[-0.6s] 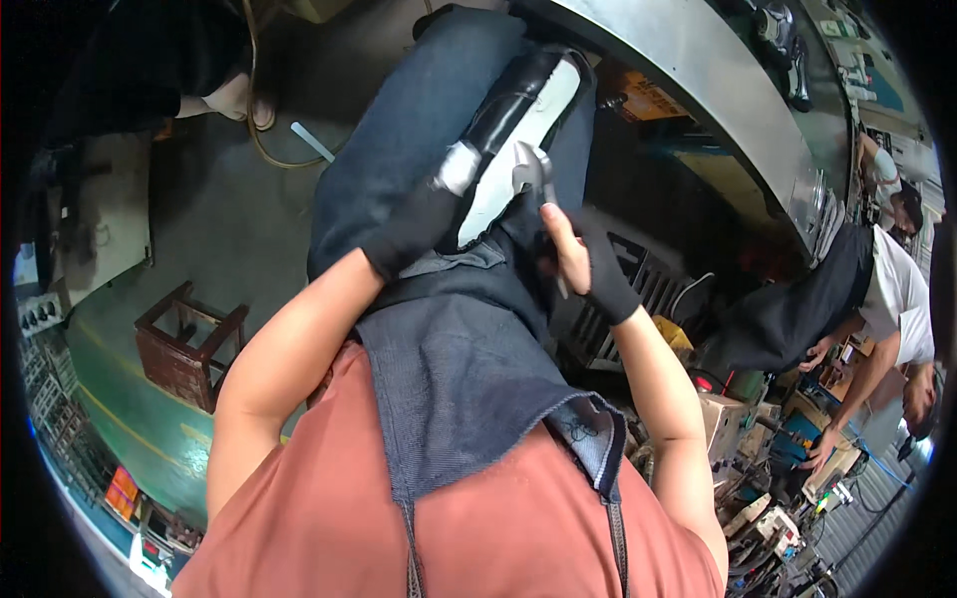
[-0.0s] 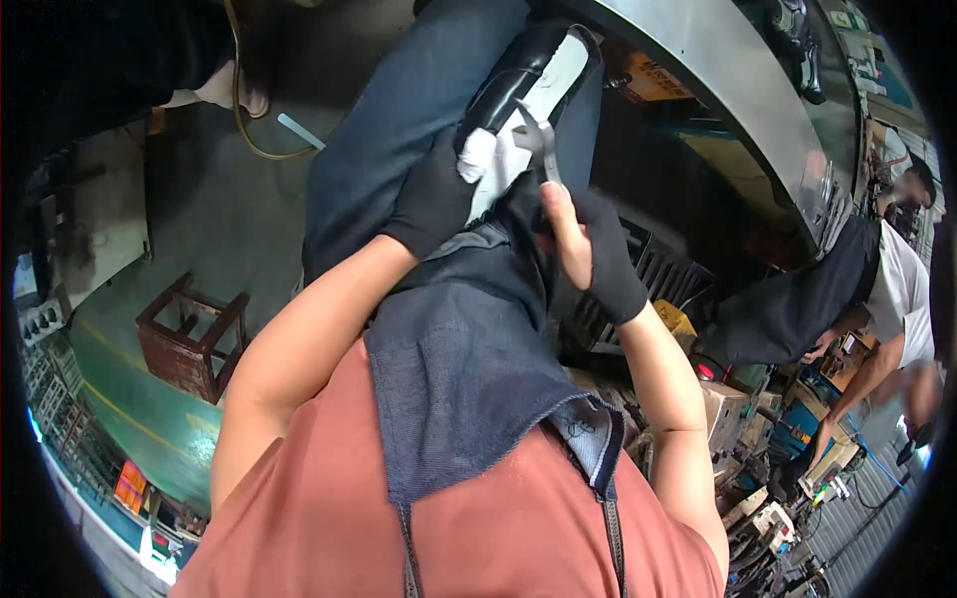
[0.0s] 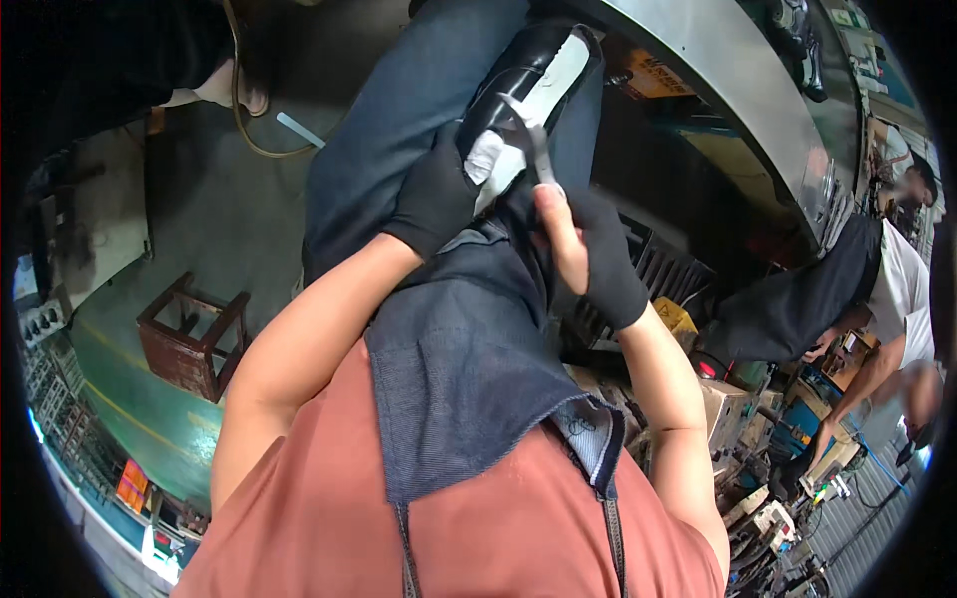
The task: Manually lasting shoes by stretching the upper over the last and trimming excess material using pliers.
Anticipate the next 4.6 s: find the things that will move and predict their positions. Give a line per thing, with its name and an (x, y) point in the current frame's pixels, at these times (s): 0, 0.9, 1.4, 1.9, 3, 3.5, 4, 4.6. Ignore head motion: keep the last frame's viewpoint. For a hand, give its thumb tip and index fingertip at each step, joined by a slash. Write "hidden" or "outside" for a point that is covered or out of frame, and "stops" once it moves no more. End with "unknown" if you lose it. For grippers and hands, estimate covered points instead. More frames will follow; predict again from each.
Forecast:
black leather shoe on a last with white insole: (522, 114) (532, 119) (524, 124) (543, 108) (540, 124) (552, 126) (543, 117) (567, 117)
metal lasting pliers: (540, 161) (528, 197) (600, 201) (559, 156) (568, 186) (592, 155) (593, 139) (547, 191)
left hand: (488, 157)/(467, 131) (479, 184)/(465, 90) (502, 156)/(486, 94) (508, 114)/(507, 94) (530, 80)/(523, 75) (542, 95)/(538, 60) (528, 70)/(526, 70) (560, 68)/(551, 60)
right hand: (540, 189)/(538, 217) (536, 220)/(541, 230) (602, 222)/(586, 240) (561, 173)/(580, 180) (576, 207)/(573, 227) (601, 182)/(611, 187) (597, 166)/(622, 172) (569, 220)/(593, 201)

